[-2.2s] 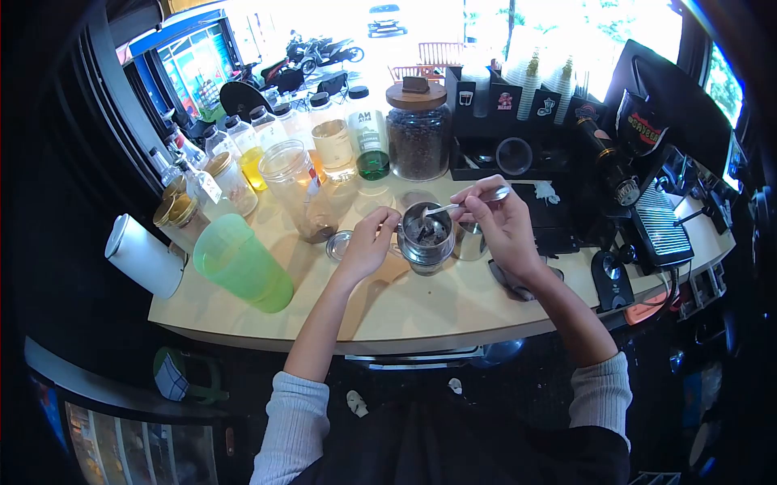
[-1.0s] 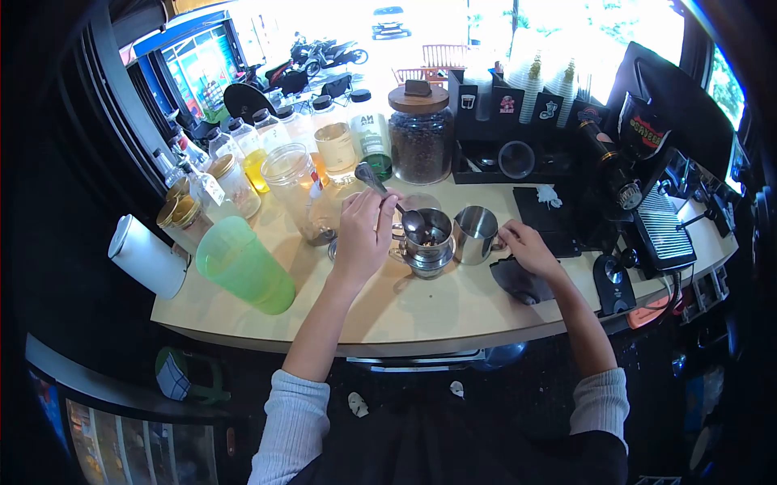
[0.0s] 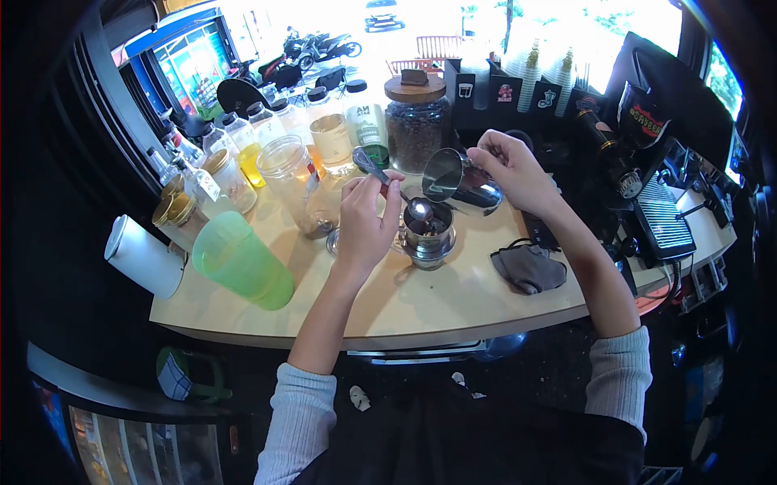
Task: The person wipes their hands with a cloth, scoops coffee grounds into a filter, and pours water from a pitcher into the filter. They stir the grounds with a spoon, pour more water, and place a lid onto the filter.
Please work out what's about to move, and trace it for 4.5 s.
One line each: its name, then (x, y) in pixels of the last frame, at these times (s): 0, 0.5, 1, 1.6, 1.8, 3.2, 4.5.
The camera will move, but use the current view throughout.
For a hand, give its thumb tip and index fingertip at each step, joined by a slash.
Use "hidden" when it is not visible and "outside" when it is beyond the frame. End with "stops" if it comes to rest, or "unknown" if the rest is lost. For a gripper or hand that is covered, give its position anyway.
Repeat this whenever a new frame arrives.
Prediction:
metal spoon: (392, 184) (386, 184) (378, 185) (385, 189) (389, 191) (397, 195) (394, 202)
stainless steel pitcher: (463, 183) (460, 184) (463, 185) (461, 182) (471, 182) (489, 192) (484, 199)
left hand: (396, 185)/(396, 180) (389, 183)/(391, 178) (380, 184)/(385, 177) (387, 188)/(390, 181) (390, 189)/(393, 182) (397, 194)/(401, 187) (397, 201)/(397, 195)
right hand: (470, 150)/(481, 164) (462, 160)/(475, 166) (465, 159)/(477, 167) (460, 157)/(477, 165) (472, 157)/(489, 165) (492, 166)/(508, 174) (494, 169)/(504, 179)

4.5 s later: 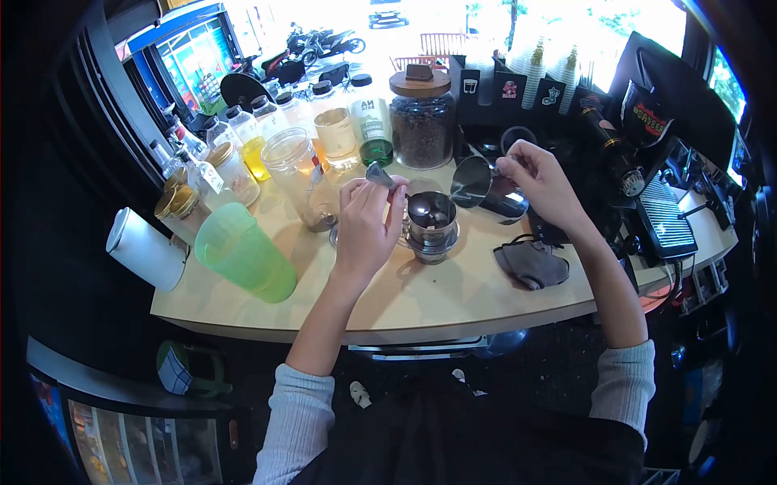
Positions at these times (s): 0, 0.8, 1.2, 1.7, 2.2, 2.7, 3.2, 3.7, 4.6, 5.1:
metal spoon: (399, 194) (404, 200) (438, 202) (444, 218) (447, 217) (454, 220) (458, 224) (470, 205) (457, 196) (464, 191)
metal drip coffee filter: (431, 221) (431, 221) (431, 221) (430, 219) (432, 217) (431, 211) (425, 204) stops
stainless steel pitcher: (489, 190) (481, 212) stops
left hand: (402, 193)/(402, 187) (406, 198)/(409, 193) (434, 205)/(437, 198) (402, 207)/(398, 209) (402, 203)/(408, 215) (396, 195)/(402, 207) (389, 192)/(395, 204) (394, 188)/(396, 198) (392, 193)/(394, 200) (404, 188)/(404, 191)
right hand: (498, 163)/(509, 174) (509, 193)/(506, 205) (481, 199)/(478, 169) (458, 233)/(452, 220) (462, 238)/(452, 224) (455, 245)/(451, 231) (467, 233)/(460, 227) (480, 197)/(463, 203) (467, 185)/(456, 195) (478, 160)/(463, 193)

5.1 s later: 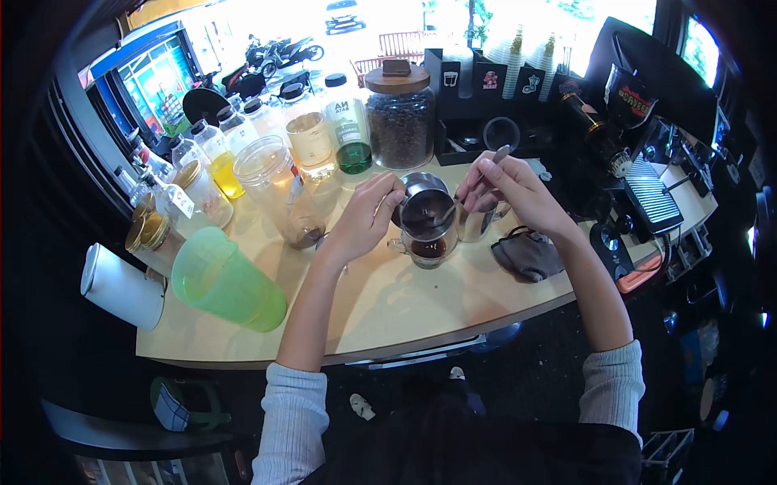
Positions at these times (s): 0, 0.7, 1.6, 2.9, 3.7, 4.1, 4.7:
metal spoon: (471, 189) (473, 201) (465, 197) (472, 205) (474, 209) (466, 240) (474, 235)
right hand: (484, 155)/(468, 191) (493, 160)/(476, 198) (460, 185)/(464, 197) (488, 202)/(478, 201) (475, 222)/(474, 211) (461, 261)/(468, 240) (468, 246)/(466, 231)

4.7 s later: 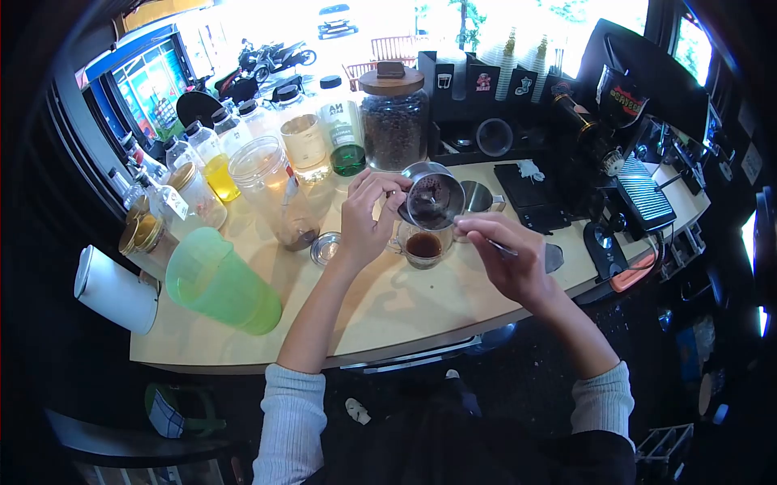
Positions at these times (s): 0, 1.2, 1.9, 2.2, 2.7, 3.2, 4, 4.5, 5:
metal spoon: (471, 232) (463, 214) (464, 218) (465, 224) (468, 224) (461, 231) (468, 234) (465, 228) (473, 213)
left hand: (402, 193)/(399, 195) (400, 185)/(395, 190) (405, 193)/(399, 198) (401, 199)/(395, 202) (398, 198)/(395, 201) (404, 201)/(399, 204) (409, 201)/(404, 202) (413, 201)/(409, 203) (416, 198)/(413, 199)
right hand: (465, 243)/(463, 227) (496, 235)/(495, 223) (495, 232)/(491, 224) (494, 235)/(488, 225) (501, 244)/(495, 234) (497, 258)/(493, 248) (505, 261)/(497, 247) (504, 263)/(496, 248) (498, 229)/(499, 217)

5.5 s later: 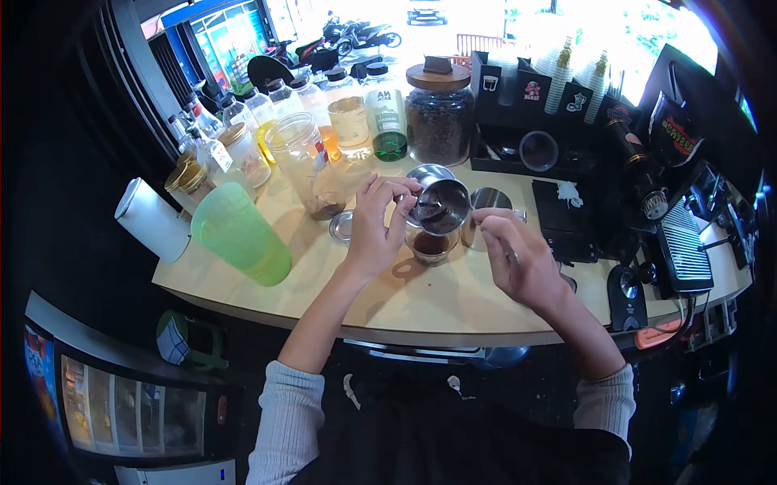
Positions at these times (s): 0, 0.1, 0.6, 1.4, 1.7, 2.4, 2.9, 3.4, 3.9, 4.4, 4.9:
metal spoon: (474, 222) (469, 231) (481, 244) (528, 246) (487, 274) (474, 282) (465, 289) stops
metal drip coffee filter: (439, 201) (440, 205) (433, 203) (424, 202) (423, 203) (429, 209) (426, 202) (429, 208) (422, 209) stops
stainless steel pitcher: (488, 206) (488, 206) (488, 206) (488, 206) (488, 206) (488, 206) (488, 206) (487, 218) (494, 208) (470, 175) (459, 170)
left hand: (413, 196)/(410, 197) (414, 200)/(411, 200) (408, 202)/(410, 199) (392, 181)/(400, 183) (389, 181)/(398, 184) (396, 197)/(401, 199) (392, 190)/(399, 190) (390, 197)/(400, 196) stops
right hand: (479, 243)/(479, 232) (474, 247)/(476, 236) (494, 256)/(490, 246) (541, 259)/(532, 253) (497, 298)/(483, 284) (480, 312)/(470, 292) (464, 336)/(463, 292) (515, 222)/(515, 217) (522, 192)/(519, 202) (483, 146)/(495, 158) (458, 147)/(481, 154)

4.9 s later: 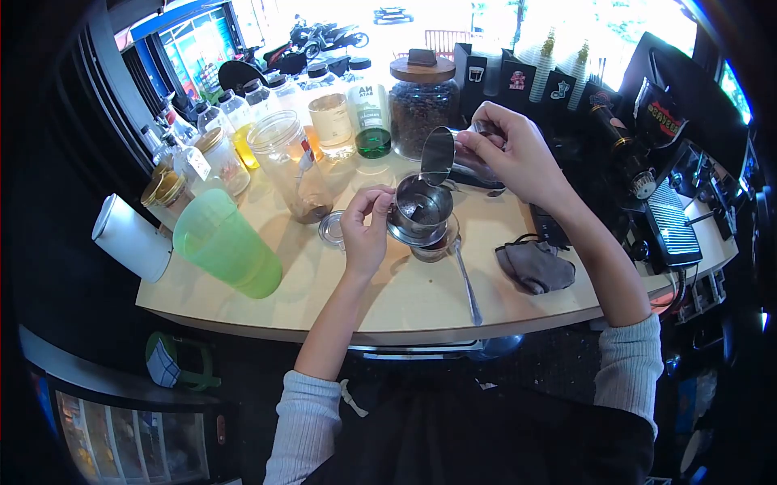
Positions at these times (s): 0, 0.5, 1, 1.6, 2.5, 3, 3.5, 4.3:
metal drip coffee filter: (421, 209) (420, 207) (424, 200) (422, 201) (423, 204) (421, 205) (421, 198) (420, 188)
stainless steel pitcher: (464, 159) (478, 168) (467, 169) (485, 179) (473, 174) (491, 181) (500, 211) (492, 213)
left hand: (388, 194)/(392, 195) (388, 196)/(391, 197) (392, 200)/(393, 199) (392, 200)/(392, 199) (392, 200)/(394, 200) (390, 200)/(392, 200) (385, 185)/(394, 185) (380, 170)/(392, 169)
right hand: (462, 135)/(484, 142) (477, 141)/(498, 149) (467, 144)/(485, 150) (490, 156)/(508, 165) (475, 154)/(495, 161) (506, 150)/(517, 162) (523, 188)/(524, 199) (515, 208)/(515, 221)

